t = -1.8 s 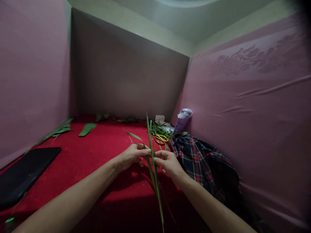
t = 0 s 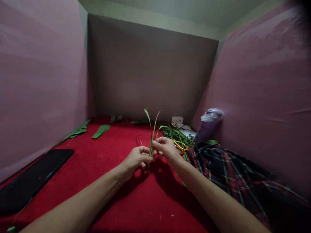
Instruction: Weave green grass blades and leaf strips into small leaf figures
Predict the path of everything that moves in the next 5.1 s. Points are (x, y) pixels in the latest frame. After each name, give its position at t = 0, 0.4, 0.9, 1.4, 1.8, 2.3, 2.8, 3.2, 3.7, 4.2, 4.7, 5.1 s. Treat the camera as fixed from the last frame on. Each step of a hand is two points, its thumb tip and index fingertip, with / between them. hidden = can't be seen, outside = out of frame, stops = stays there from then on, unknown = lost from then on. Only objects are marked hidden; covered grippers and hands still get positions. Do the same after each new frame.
long split green grass blade: (152, 146) (157, 150) (158, 154) (153, 149) (154, 150) (154, 148) (154, 150) (154, 150) (153, 152) (155, 155) (157, 155) (159, 156)
left hand: (155, 160)/(154, 154) (158, 161)/(155, 158) (157, 164)/(155, 160) (155, 157)/(156, 164) (157, 163)/(156, 160) (155, 156)/(154, 159) (153, 152)/(153, 158) (153, 154)/(152, 160) (152, 149)/(153, 161) (155, 154)/(153, 167) (157, 154)/(154, 170) (158, 156)/(153, 172)
right hand: (152, 141)/(157, 145) (158, 142)/(162, 146) (158, 144)/(160, 148) (153, 149)/(155, 154) (155, 148)/(157, 153) (156, 147)/(157, 153) (152, 150)/(154, 156) (153, 149)/(154, 157) (161, 145)/(160, 153) (169, 139)/(168, 140) (172, 137)/(167, 137) (175, 129)/(173, 126)

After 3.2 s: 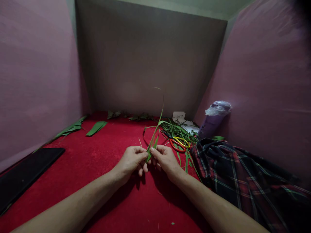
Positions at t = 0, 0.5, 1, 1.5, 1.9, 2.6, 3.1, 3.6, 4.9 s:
long split green grass blade: (152, 149) (150, 151) (153, 154) (155, 154) (157, 155) (151, 151) (149, 151) (152, 153) (150, 149)
left hand: (151, 153)/(149, 160) (149, 147)/(150, 161) (152, 153)/(150, 168) (154, 153)/(151, 171) (155, 156)/(150, 173) (150, 152)/(148, 163) (151, 155)/(150, 160) (153, 155)/(152, 165) (150, 157)/(148, 163)
right hand: (150, 148)/(152, 156) (159, 143)/(159, 151) (168, 136)/(168, 137) (172, 133)/(167, 134) (175, 125)/(174, 121) (157, 140)/(162, 137) (152, 150)/(154, 154) (156, 146)/(159, 144) (158, 144)/(156, 147)

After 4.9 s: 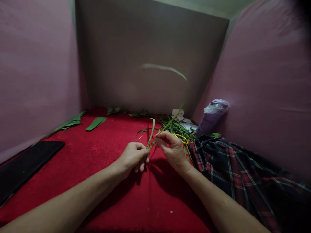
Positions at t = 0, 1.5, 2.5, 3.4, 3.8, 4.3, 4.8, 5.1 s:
left hand: (150, 151)/(148, 157) (151, 150)/(152, 146) (154, 150)/(151, 148) (149, 149)/(148, 157) (149, 149)/(148, 156) (150, 150)/(149, 158) (150, 150)/(149, 158) (147, 147)/(145, 154)
right hand: (158, 139)/(157, 141) (157, 147)/(147, 143) (153, 145)/(153, 150) (155, 145)/(154, 147) stops

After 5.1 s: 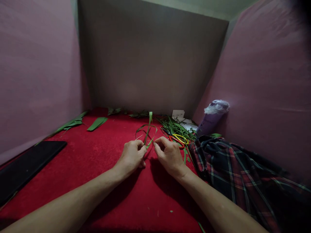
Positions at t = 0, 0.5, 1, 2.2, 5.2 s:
right hand: (157, 144)/(155, 145) (157, 144)/(157, 149) (150, 146)/(152, 150) (150, 145)/(152, 148) (161, 128)/(160, 130)

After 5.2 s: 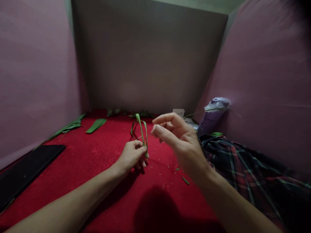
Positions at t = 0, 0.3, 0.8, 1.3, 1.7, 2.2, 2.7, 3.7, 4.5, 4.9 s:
left hand: (149, 148)/(146, 151) (148, 147)/(146, 152) (148, 151)/(147, 155) (146, 151)/(147, 155) (147, 150)/(147, 154) (150, 150)/(149, 153) (150, 152)/(150, 152) (153, 154)/(152, 152) (153, 151)/(150, 152) (149, 146)/(144, 148)
right hand: (159, 129)/(159, 131) (152, 139)/(154, 145) (158, 136)/(158, 146) (155, 145)/(161, 149) (152, 146)/(154, 148) (151, 143)/(152, 147) (148, 145)/(151, 147) (150, 141)/(153, 148) (154, 141)/(154, 146) (146, 150)/(148, 154)

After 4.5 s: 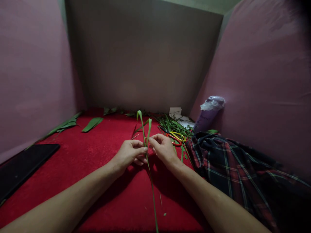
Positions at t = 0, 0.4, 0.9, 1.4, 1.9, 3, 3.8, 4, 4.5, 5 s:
left hand: (150, 149)/(147, 150) (146, 144)/(141, 146) (145, 146)/(142, 147) (147, 148)/(142, 148) (145, 146)/(143, 149) (145, 148)/(143, 150) (144, 149)/(144, 151) (145, 147)/(145, 151) (148, 147)/(148, 151) (147, 146)/(146, 149)
right hand: (151, 139)/(151, 144) (143, 148)/(145, 152) (145, 149)/(146, 153) (146, 149)/(147, 154) (145, 150)/(146, 154) (145, 150)/(145, 152) (145, 148)/(146, 150) (147, 148)/(148, 148) (146, 148)/(148, 147) (147, 145)/(146, 147)

